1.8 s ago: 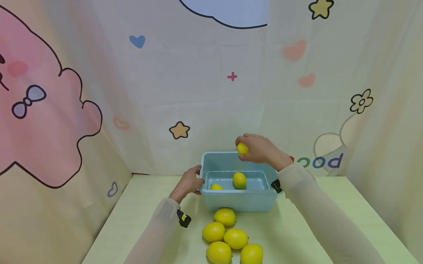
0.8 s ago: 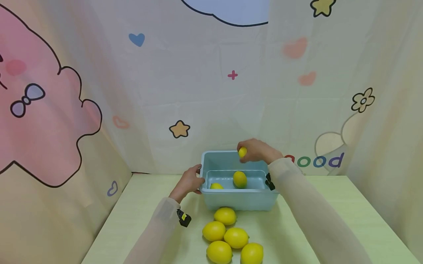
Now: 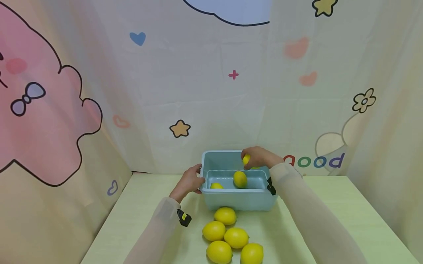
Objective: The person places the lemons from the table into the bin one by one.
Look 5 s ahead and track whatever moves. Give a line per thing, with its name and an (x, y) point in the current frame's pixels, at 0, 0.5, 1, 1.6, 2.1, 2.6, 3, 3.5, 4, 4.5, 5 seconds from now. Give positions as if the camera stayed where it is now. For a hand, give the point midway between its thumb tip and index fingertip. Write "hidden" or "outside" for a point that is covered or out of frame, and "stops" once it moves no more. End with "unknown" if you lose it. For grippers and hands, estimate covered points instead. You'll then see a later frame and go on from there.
yellow lemon: (247, 160) (261, 190) stops
right hand: (243, 162) (242, 162) (241, 162) (239, 165) (240, 172) (243, 182) (244, 191) (245, 206) (245, 224) (245, 238) (242, 249)

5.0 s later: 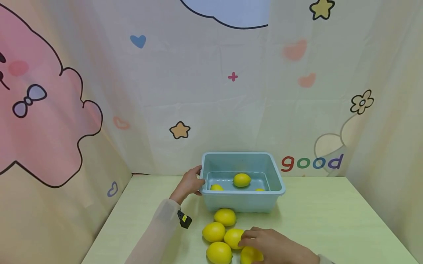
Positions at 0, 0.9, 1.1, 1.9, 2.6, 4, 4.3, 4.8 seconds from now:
yellow lemon: (251, 256) (251, 260) (250, 260) (252, 259) (258, 247) (256, 198) (254, 188) (251, 174)
right hand: (242, 249) (241, 257) (242, 258) (244, 258) (251, 243) (248, 197) (247, 188) (245, 174)

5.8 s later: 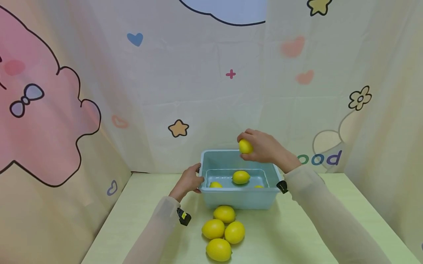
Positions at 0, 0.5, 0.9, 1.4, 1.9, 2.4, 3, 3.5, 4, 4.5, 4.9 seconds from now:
yellow lemon: (246, 147) (246, 144) (247, 146) (246, 151) (249, 155) (249, 158) (253, 162) (248, 177) stops
right hand: (240, 149) (241, 148) (242, 149) (241, 153) (243, 157) (244, 161) (248, 164) (249, 163) (248, 160) (253, 159) (261, 160)

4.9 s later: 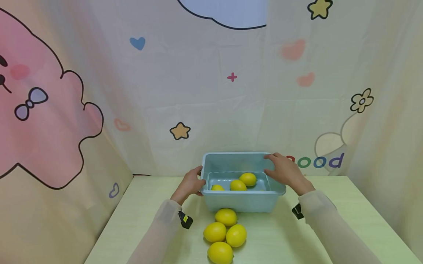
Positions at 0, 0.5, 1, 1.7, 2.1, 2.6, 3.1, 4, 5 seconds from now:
yellow lemon: (220, 253) (220, 253) (220, 253) (220, 253) (220, 253) (220, 253) (220, 253) (220, 253) (225, 262)
left hand: (209, 172) (209, 172) (209, 172) (208, 171) (204, 171) (208, 181) (216, 200) (229, 238) (235, 258)
right hand: (263, 162) (271, 163) (274, 166) stops

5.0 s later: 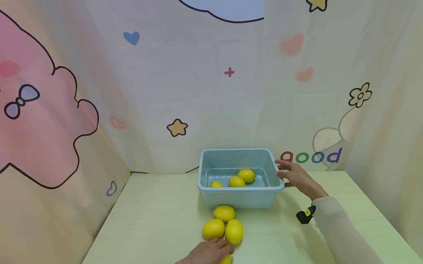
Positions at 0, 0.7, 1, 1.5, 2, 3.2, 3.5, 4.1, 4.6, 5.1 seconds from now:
yellow lemon: (223, 258) (222, 259) (220, 254) (218, 235) (216, 223) (215, 177) (214, 165) (215, 153) (212, 150) (215, 154)
left hand: (233, 254) (231, 256) (229, 249) (226, 231) (224, 218) (222, 175) (221, 165) (221, 154) (218, 151) (221, 155)

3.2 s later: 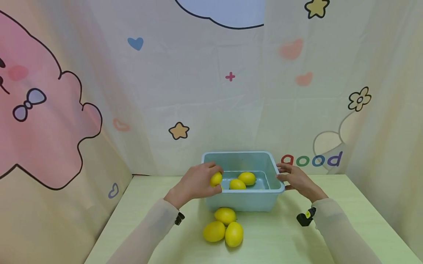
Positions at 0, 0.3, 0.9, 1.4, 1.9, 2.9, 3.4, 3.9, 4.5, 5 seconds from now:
yellow lemon: (215, 179) (215, 167) (216, 156) (213, 152) (216, 157) (215, 171) (227, 181) stops
left hand: (222, 177) (222, 167) (222, 157) (219, 154) (222, 158) (225, 159) (227, 158) (229, 158) (232, 167) (231, 176)

